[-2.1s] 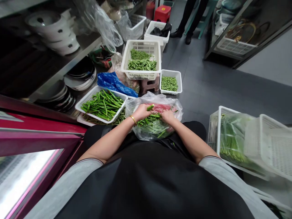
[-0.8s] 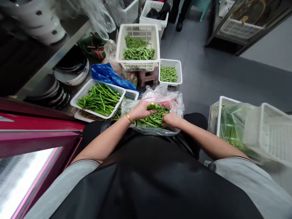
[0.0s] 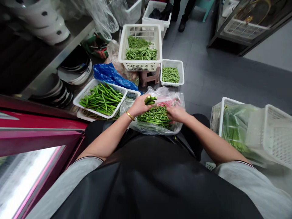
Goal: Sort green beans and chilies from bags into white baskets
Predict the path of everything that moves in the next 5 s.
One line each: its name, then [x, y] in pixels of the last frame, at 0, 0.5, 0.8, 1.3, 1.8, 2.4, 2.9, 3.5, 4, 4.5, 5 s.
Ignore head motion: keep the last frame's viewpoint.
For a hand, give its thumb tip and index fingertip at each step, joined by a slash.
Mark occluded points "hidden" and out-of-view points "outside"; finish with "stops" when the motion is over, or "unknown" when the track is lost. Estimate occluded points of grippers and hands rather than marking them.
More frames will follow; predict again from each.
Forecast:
bunch of long green chilies: [150, 100] [153, 101] [150, 101] [140, 100] [143, 110] [146, 113] [141, 105] [149, 108] [145, 107] [122, 107] [128, 105]
left hand: [154, 105]/[151, 103] [157, 107]/[155, 103] [152, 107]/[152, 99] [148, 105]/[143, 104] [154, 106]/[150, 106] [157, 112]/[155, 109] [155, 110]/[153, 103] [152, 113]/[154, 110] [150, 111]/[150, 104] [125, 105]/[128, 98] [133, 103]/[135, 97]
right hand: [166, 115]/[167, 115] [163, 108]/[162, 106] [168, 116]/[168, 117] [168, 118]/[168, 117] [161, 117]/[163, 117] [154, 98]/[156, 101] [163, 110]/[161, 108] [168, 112]/[166, 109] [159, 106]/[161, 112] [154, 125]/[156, 123] [152, 127]/[154, 124]

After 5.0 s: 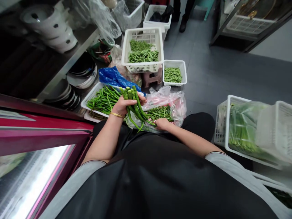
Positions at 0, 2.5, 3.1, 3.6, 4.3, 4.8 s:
clear plastic bag of chilies: [162, 109] [149, 104] [163, 109] [163, 109] [163, 109] [159, 111]
bunch of long green chilies: [133, 105] [93, 101] stops
bunch of long green chilies: hidden hidden [158, 118] [146, 109] [158, 107] [137, 109]
right hand: [157, 126]/[158, 123] [168, 115]/[168, 115] [162, 124]/[164, 121] [161, 106]/[160, 111] [172, 98]/[170, 98] [168, 130]/[166, 123]

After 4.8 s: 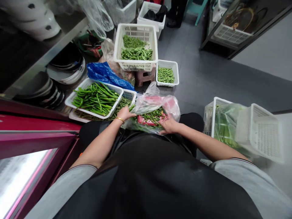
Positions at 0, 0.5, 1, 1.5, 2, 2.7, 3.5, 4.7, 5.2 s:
clear plastic bag of chilies: [153, 112] [168, 94] [168, 109] [170, 111] [170, 111] [170, 111] [170, 111] [160, 108] [162, 108]
bunch of long green chilies: [130, 109] [131, 63] [144, 92] [148, 105] [144, 106] [148, 108] [146, 104] [147, 107] [149, 110]
left hand: [136, 115]/[132, 112] [145, 70]/[142, 70] [149, 97]/[148, 94] [163, 107]/[163, 103] [157, 109]/[151, 112] [162, 113]/[158, 111] [161, 106]/[160, 101] [158, 110]/[153, 109] [160, 112]/[156, 109]
right hand: [161, 131]/[159, 123] [182, 116]/[180, 116] [168, 124]/[165, 122] [164, 108]/[166, 111] [167, 110]/[167, 111] [166, 109]/[163, 109] [163, 104]/[167, 103] [165, 103]/[167, 103] unknown

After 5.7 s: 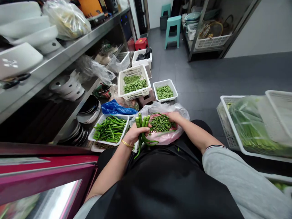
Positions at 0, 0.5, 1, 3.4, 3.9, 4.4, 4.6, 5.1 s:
clear plastic bag of chilies: [162, 122] [161, 122] [161, 123] [169, 125] [163, 126] [160, 126] [154, 125] [149, 128]
bunch of long green chilies: [142, 129] [157, 120] [149, 142] [95, 115] [103, 124] hidden hidden hidden
left hand: [150, 130]/[151, 127] [159, 125]/[160, 121] [153, 153]/[156, 147] [92, 109]/[91, 109] [110, 118]/[104, 120] [128, 118]/[124, 114] [143, 129]/[142, 127] [120, 124]/[122, 123]

